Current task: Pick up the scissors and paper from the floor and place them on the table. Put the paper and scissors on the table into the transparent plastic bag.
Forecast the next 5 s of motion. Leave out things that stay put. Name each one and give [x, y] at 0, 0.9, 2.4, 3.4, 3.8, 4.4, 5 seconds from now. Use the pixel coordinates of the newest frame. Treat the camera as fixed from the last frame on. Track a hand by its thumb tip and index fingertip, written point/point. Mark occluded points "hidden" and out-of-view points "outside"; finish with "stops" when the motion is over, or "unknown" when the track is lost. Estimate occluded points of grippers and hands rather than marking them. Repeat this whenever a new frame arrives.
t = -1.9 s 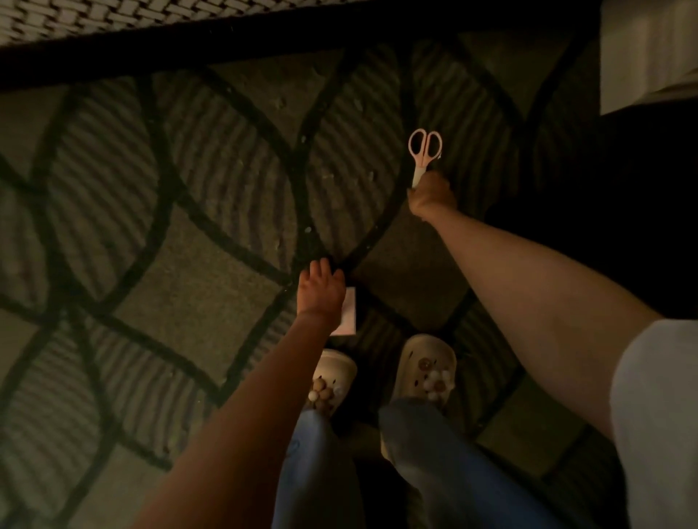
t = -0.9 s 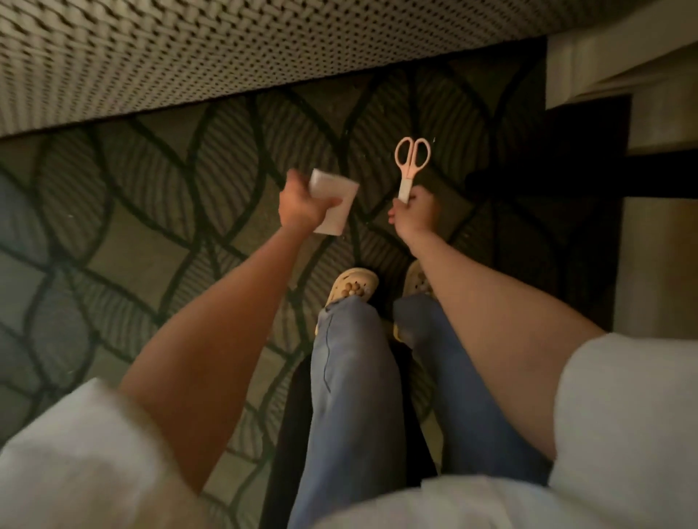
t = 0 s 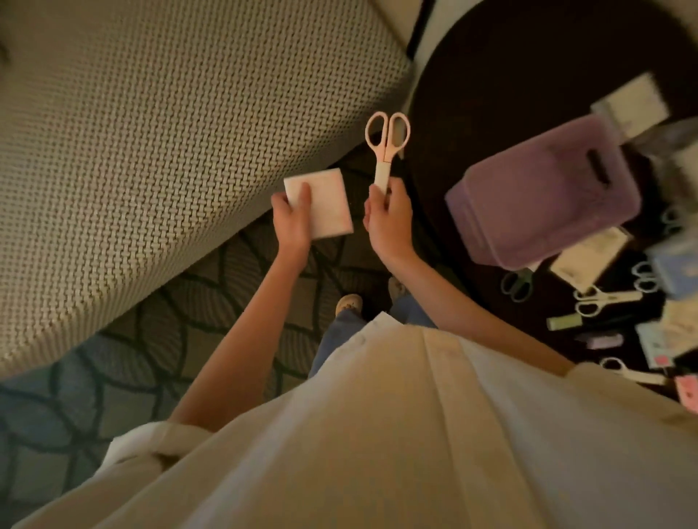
pink scissors with white blade cover: [385, 156] outside outside [653, 341] [647, 343] stops
pink and white paper pad: [320, 204] outside [617, 298] [611, 302] [670, 326] outside outside
transparent plastic bag: [667, 153] [667, 153] [667, 153] [667, 153] [667, 153] [667, 153] outside
left hand: [304, 187]/[297, 195] outside [640, 285]/[620, 273] [628, 308]/[624, 270] [694, 323]/[692, 295] outside outside
right hand: [372, 188]/[368, 190] outside [689, 362]/[678, 348] [663, 372]/[687, 368] outside outside outside

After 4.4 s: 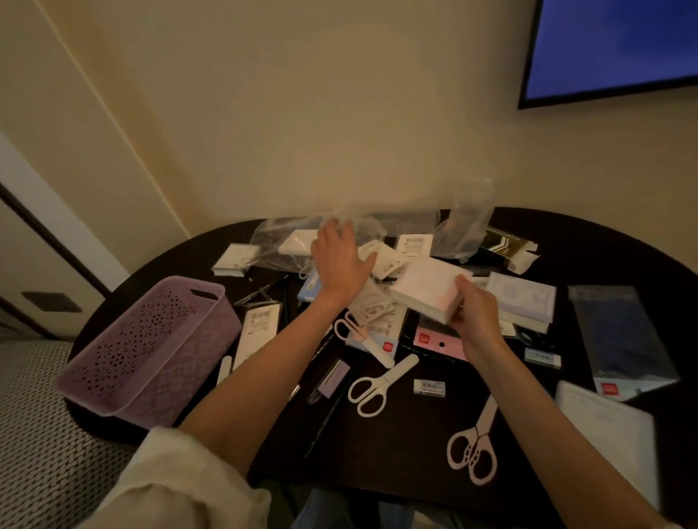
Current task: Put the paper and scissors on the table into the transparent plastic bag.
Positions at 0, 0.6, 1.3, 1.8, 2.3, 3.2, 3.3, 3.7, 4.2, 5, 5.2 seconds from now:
pink and white paper pad: [430, 288] [430, 290] [354, 263] [372, 306] [333, 361] [320, 352] [318, 357] [320, 363] [292, 323] [271, 338] [279, 343]
transparent plastic bag: [311, 240] [303, 236] [267, 226] [329, 300] [334, 299] [344, 318] [345, 320] [352, 320] [311, 291] [298, 259] [299, 264]
left hand: [374, 251]/[348, 224] [330, 210]/[335, 223] [188, 265]/[179, 262] [334, 382]/[336, 374] [304, 392]/[310, 380] [340, 410]/[348, 390] [336, 409]/[345, 391] [334, 404]/[345, 386] [259, 315]/[267, 299] [234, 203]/[240, 188] [231, 208]/[242, 197]
right hand: [456, 277]/[454, 278] [452, 270]/[454, 276] [379, 237]/[367, 243] [394, 291]/[397, 284] [355, 339]/[354, 337] [336, 362]/[325, 348] [345, 365]/[334, 365] [380, 353]/[414, 328] [357, 293]/[340, 252] [279, 293]/[297, 240] [281, 270]/[292, 262]

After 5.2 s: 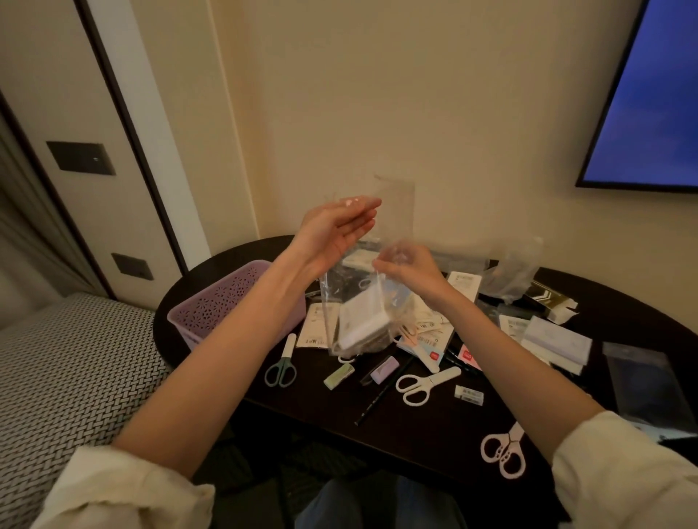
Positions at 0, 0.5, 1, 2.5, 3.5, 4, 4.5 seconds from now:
pink and white paper pad: [363, 317] [363, 301] [341, 304] [338, 323] [354, 332] [335, 320] [335, 323]
transparent plastic bag: [368, 273] [391, 249] [379, 275] [398, 331] [392, 347] [396, 323] [390, 310]
left hand: [365, 208]/[373, 202] [340, 298]/[340, 301] [333, 292]/[331, 289] [338, 292]/[345, 303] [335, 293]/[338, 306] [327, 282]/[337, 296] [322, 281]/[333, 295]
right hand: [373, 264]/[380, 262] [400, 253]/[400, 251] [470, 231]/[444, 226] [404, 326]/[380, 313] [361, 336]/[360, 335] [354, 330]/[341, 323] [357, 321]/[345, 310]

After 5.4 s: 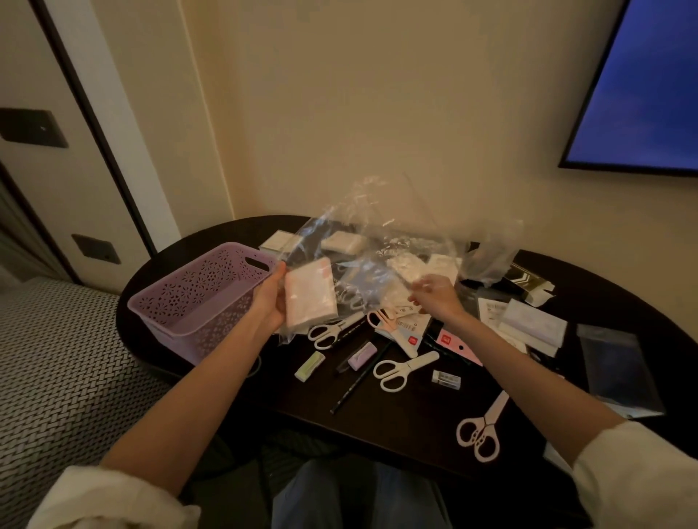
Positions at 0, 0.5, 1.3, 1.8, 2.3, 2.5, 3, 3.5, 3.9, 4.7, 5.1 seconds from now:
pink and white paper pad: [310, 293] [321, 283] [338, 268] [366, 252] [354, 258] [348, 274] [349, 306] [356, 310] stops
transparent plastic bag: [360, 262] [367, 251] [377, 237] [396, 225] [386, 212] [376, 234] [366, 317] [378, 354] [369, 357] [393, 352] [387, 345]
blue-backed paper pad: [363, 278] [381, 260] [411, 228] [436, 216] [428, 206] [422, 212] [434, 257] [447, 309] [447, 394] [377, 323] [366, 317]

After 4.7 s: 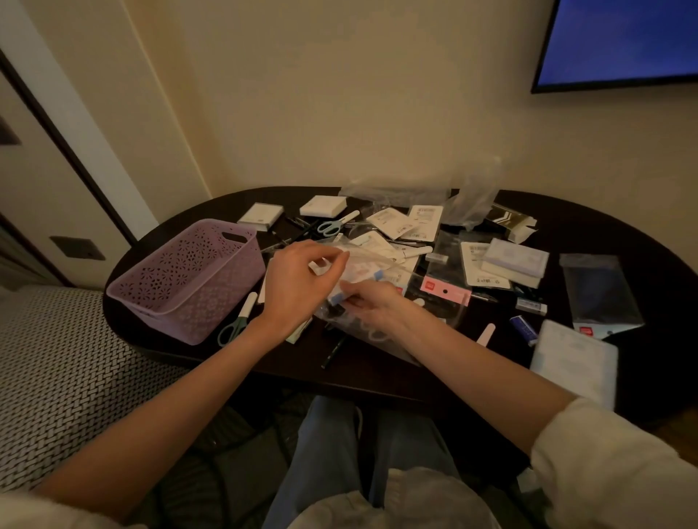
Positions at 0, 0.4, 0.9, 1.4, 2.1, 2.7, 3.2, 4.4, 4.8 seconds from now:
transparent plastic bag: [371, 300] [364, 293] [348, 273] [349, 287] [350, 295] [352, 293] [352, 291] [336, 306] [339, 300]
blue-backed paper pad: [358, 277] [348, 274] [320, 251] [321, 261] [328, 266] [328, 266] [328, 266] hidden hidden
lavender and white paper pad: [515, 262] [515, 262] [515, 262] [515, 262] [515, 262] [515, 264] [441, 227] [355, 287] [329, 284]
left hand: [346, 251]/[344, 249] [340, 237]/[340, 234] [308, 217]/[311, 216] [319, 228]/[319, 223] [325, 253]/[346, 256] [330, 260]/[349, 243] [338, 302]/[345, 233] [328, 343]/[348, 245] [326, 339]/[342, 239]
right hand: [335, 289]/[345, 283] [340, 282]/[348, 275] [315, 265]/[323, 261] [328, 276]/[329, 271] [453, 246]/[454, 232] [478, 270]/[500, 247] [414, 182]/[436, 201] [371, 267]/[374, 267] [343, 284]/[344, 272]

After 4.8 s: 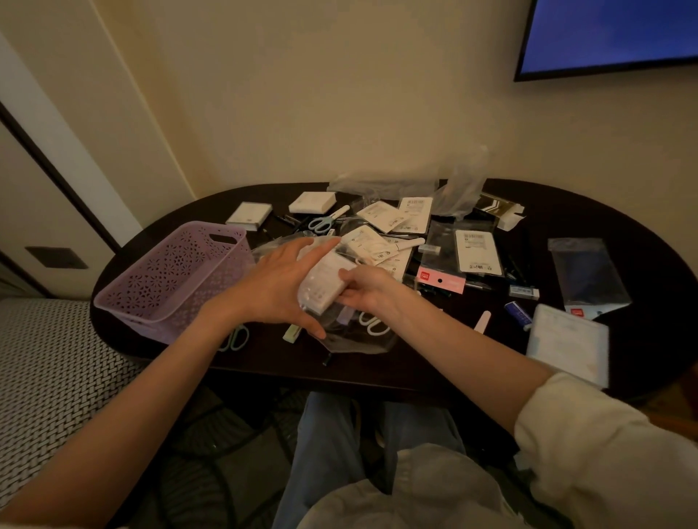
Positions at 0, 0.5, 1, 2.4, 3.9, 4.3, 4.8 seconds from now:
transparent plastic bag: [338, 297] [329, 290] [325, 286] [335, 295] [316, 291] stops
lavender and white paper pad: [326, 281] [314, 269] [315, 255] [298, 254] stops
pale blue-white paper pad: [569, 345] [569, 345] [569, 345] [574, 351] [360, 305] [333, 285] [333, 285]
left hand: [327, 336]/[338, 235] [323, 333]/[336, 232] [323, 329]/[337, 227] [368, 312]/[360, 258] [318, 320]/[327, 255] [319, 294]/[311, 246] [316, 277]/[316, 259]
right hand: [340, 280]/[339, 269] [311, 272]/[331, 269] [310, 257]/[328, 260] [512, 329]/[557, 298] [374, 299]/[380, 287] [342, 286]/[346, 277] [344, 287]/[352, 294]

